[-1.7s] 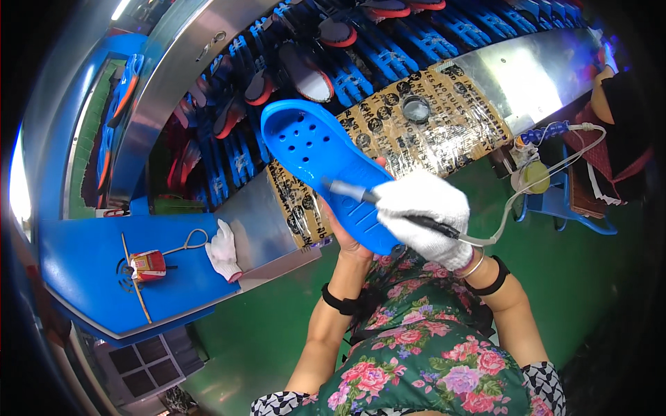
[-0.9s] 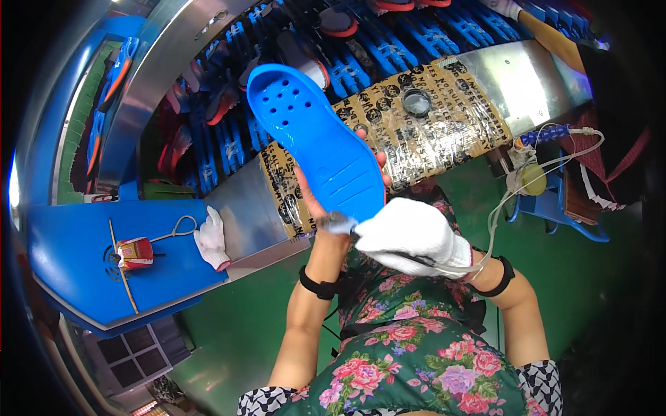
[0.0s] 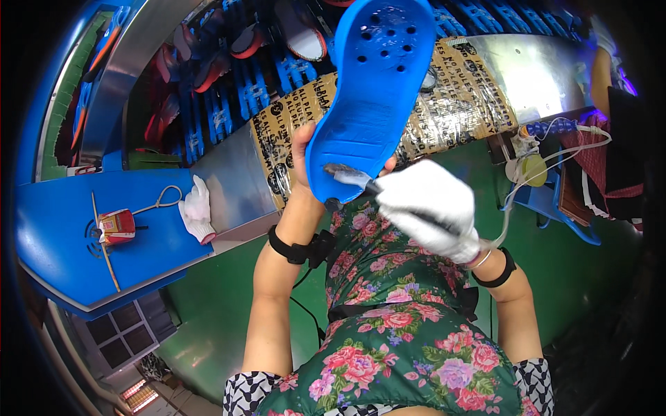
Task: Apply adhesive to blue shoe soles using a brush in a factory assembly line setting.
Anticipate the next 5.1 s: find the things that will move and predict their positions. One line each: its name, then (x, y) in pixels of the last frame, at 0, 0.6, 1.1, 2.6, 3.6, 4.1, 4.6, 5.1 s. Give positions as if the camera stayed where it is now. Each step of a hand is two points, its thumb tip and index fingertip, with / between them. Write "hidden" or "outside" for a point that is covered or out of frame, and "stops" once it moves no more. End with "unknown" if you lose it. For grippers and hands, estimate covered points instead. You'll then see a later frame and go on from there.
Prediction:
glue brush with black handle and feed tube: (387, 196) (386, 244) (377, 222) (424, 112) (447, 127) (463, 102) (406, 130) (392, 114)
blue shoe sole with orange edge: (369, 99) (390, 111) (366, 83) outside outside outside hidden hidden
blue shoe sole with orange edge: hidden hidden hidden hidden hidden (266, 36) (384, 164) (380, 158)
left hand: (297, 119)/(380, 103) (315, 114)/(391, 114) (303, 104)/(377, 94) unknown
right hand: (391, 214)/(384, 200) (391, 251)/(384, 244) (381, 227)/(377, 210) (429, 114)/(427, 103) (447, 127)/(445, 117) (471, 107)/(465, 93) (399, 145)/(398, 125) (395, 142)/(380, 116)

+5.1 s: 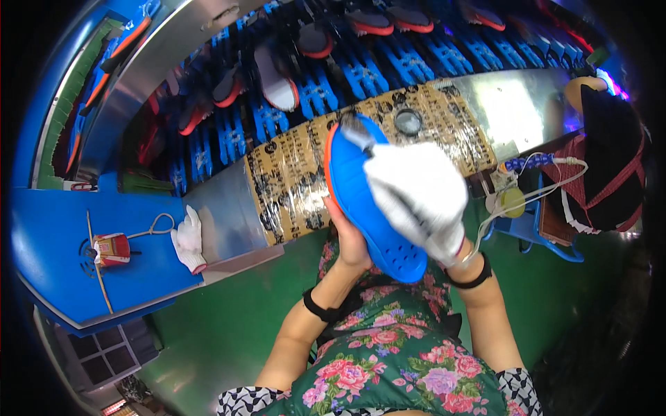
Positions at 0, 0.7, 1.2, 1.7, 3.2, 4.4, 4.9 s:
glue brush with black handle and feed tube: (383, 166) (363, 203) (366, 240) (363, 242) (371, 280) (411, 191) (403, 232)
blue shoe sole with orange edge: (369, 203) (344, 196) (329, 189) (316, 175) (368, 202) (362, 206) (374, 208)
left hand: (318, 196)/(359, 170) (297, 196)/(346, 168) (279, 192)/(351, 169) (265, 179)/(347, 174) (331, 150)/(380, 182) (328, 182)/(373, 183) (339, 203)/(365, 199)
right hand: (384, 190)/(373, 169) (369, 224)/(359, 213) (371, 245)/(366, 237) (362, 255)/(355, 246) (375, 289)/(365, 283) (406, 198)/(406, 185) (398, 243)/(398, 230)

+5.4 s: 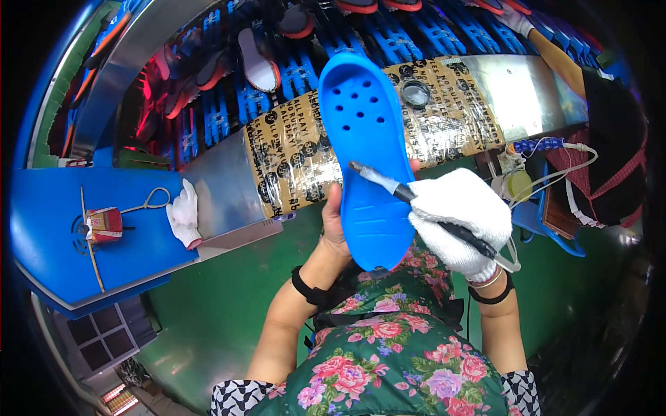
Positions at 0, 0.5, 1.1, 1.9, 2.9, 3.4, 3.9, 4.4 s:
glue brush with black handle and feed tube: (416, 200) (393, 183) (404, 165) (378, 225) (383, 248) (391, 245) (373, 249) (420, 145)
blue shoe sole with orange edge: (368, 161) (381, 168) (341, 142) (324, 124) (341, 120) (383, 131) (367, 121) (359, 153)
left hand: (327, 183)/(398, 151) (342, 190)/(387, 172) (318, 157)/(369, 124) (293, 141)/(367, 107) (289, 136)/(368, 107) (322, 133)/(384, 137) (310, 128)/(368, 120) (325, 151)/(378, 151)
right hand: (415, 216)/(418, 206) (393, 212)/(376, 191) (402, 187)/(401, 171) (378, 235)/(375, 224) (386, 261)/(384, 250) (395, 260)/(392, 253) (372, 263)/(370, 250) (411, 152)/(410, 139)

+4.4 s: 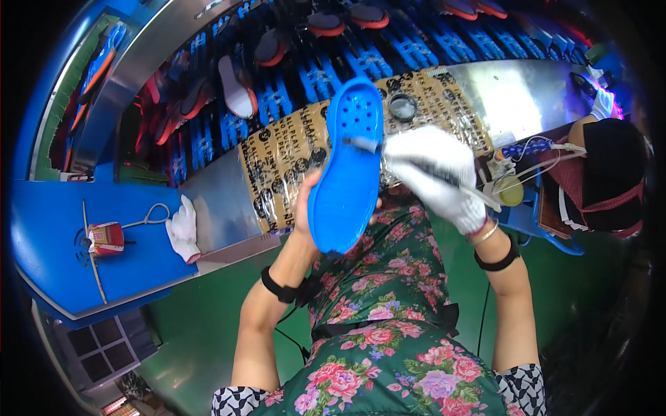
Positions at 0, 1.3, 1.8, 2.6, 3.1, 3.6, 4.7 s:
glue brush with black handle and feed tube: (404, 158) (383, 185) (400, 172) (432, 162) (436, 145) (408, 151) (370, 190)
blue shoe sole with orange edge: (348, 168) (125, 18) stops
blue shoe sole with orange edge: hidden hidden hidden hidden (198, 20) (366, 181) (345, 183)
left hand: (315, 168)/(366, 165) (105, 53)/(82, 67) unknown
right hand: (395, 166)/(393, 153) (385, 185)/(383, 176) (402, 172)/(398, 163) (436, 165)/(431, 154) (432, 146)/(426, 135) (398, 160)/(398, 140) (376, 215)/(369, 193)

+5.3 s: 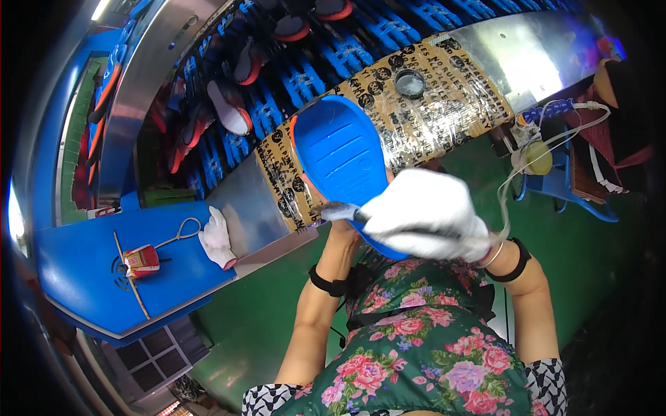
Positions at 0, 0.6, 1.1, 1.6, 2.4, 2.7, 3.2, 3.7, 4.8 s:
glue brush with black handle and feed tube: (377, 222) (382, 228) (383, 218) (393, 229) (389, 233) (401, 173) (386, 168) (366, 141) (385, 162)
blue shoe sole with orange edge: (350, 175) (321, 162) (312, 150) (319, 145) (369, 161) (327, 137) (361, 179) (355, 166) (329, 142)
left hand: (308, 183)/(365, 157) (269, 178)/(350, 150) (261, 169)/(339, 140) (255, 156)/(329, 125) (322, 123)/(383, 136) (305, 140)/(331, 123) (333, 196)/(375, 176) (322, 196)/(379, 163) (310, 164)/(358, 127)
right hand: (386, 234)/(374, 220) (387, 235)/(381, 224) (380, 236)/(374, 229) (390, 240)/(386, 232) (390, 246)/(384, 237) (409, 177)/(402, 163) (389, 172)/(384, 157) (377, 168)/(360, 144) (385, 188)/(379, 173)

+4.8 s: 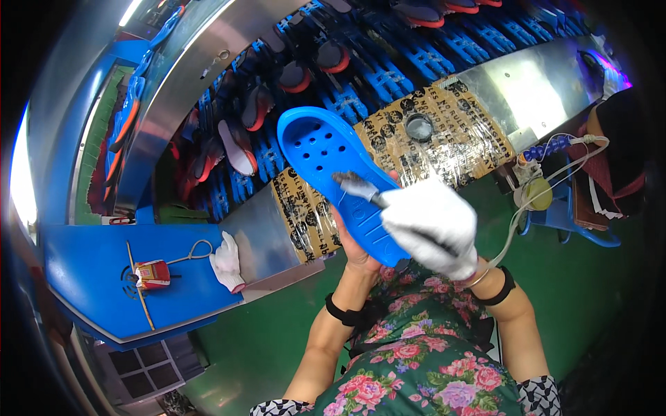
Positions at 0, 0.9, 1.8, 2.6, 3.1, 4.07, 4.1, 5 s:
glue brush with black handle and feed tube: (393, 208) (388, 233) (394, 276) (397, 272) (398, 277) (424, 195) (439, 186) (410, 198)
blue shoe sole with orange edge: (343, 185) (318, 164) (359, 165) (409, 190) (405, 180) (303, 175) (282, 174) (141, 82)
left hand: (325, 204)/(370, 171) (293, 188)/(357, 150) (310, 189)/(376, 159) (342, 205)/(402, 196) (329, 208)/(400, 190) (265, 216)/(320, 173) (238, 225)/(297, 167) (147, 99)/(99, 120)
right hand: (393, 231)/(388, 218) (387, 249)/(381, 235) (394, 287)/(392, 280) (405, 294)/(390, 286) (399, 290)/(395, 281) (428, 203)/(424, 187) (444, 198)/(440, 182) (407, 200)/(404, 189)

